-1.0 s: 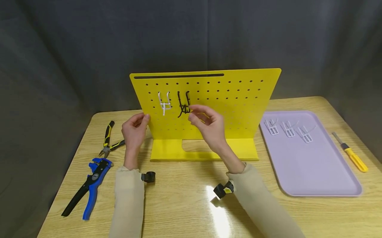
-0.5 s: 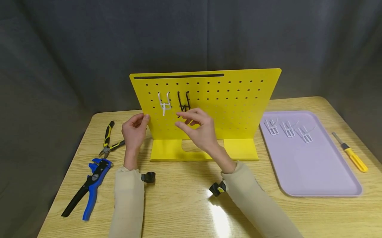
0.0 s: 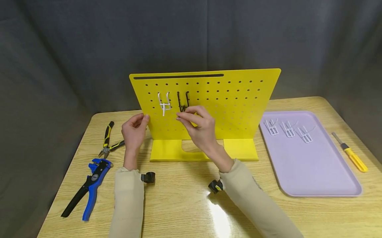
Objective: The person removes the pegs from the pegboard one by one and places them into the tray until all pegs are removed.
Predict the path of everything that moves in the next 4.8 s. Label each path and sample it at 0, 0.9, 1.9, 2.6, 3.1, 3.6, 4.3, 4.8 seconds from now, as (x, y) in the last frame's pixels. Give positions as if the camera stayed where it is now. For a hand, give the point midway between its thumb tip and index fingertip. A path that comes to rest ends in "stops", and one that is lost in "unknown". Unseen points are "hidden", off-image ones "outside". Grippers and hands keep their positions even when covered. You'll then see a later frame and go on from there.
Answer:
black wire peg hook: (183, 104) (190, 123) (261, 131) (287, 145) (281, 149) stops
right hand: (179, 117) (195, 122) (267, 122) (288, 134) (281, 139) (282, 139) (284, 134) (243, 135)

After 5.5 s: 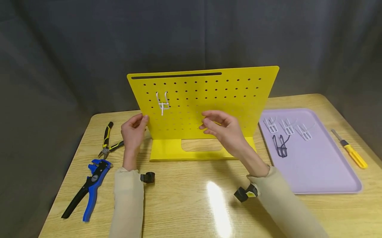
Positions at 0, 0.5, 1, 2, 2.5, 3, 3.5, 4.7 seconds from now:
white wire peg hook: (163, 104) (163, 104) (163, 104) (161, 106) (168, 120) (198, 133) (236, 143) (305, 153)
right hand: (203, 119) (182, 117) (165, 115) (158, 116) (172, 121) (200, 129) (238, 138) (303, 144)

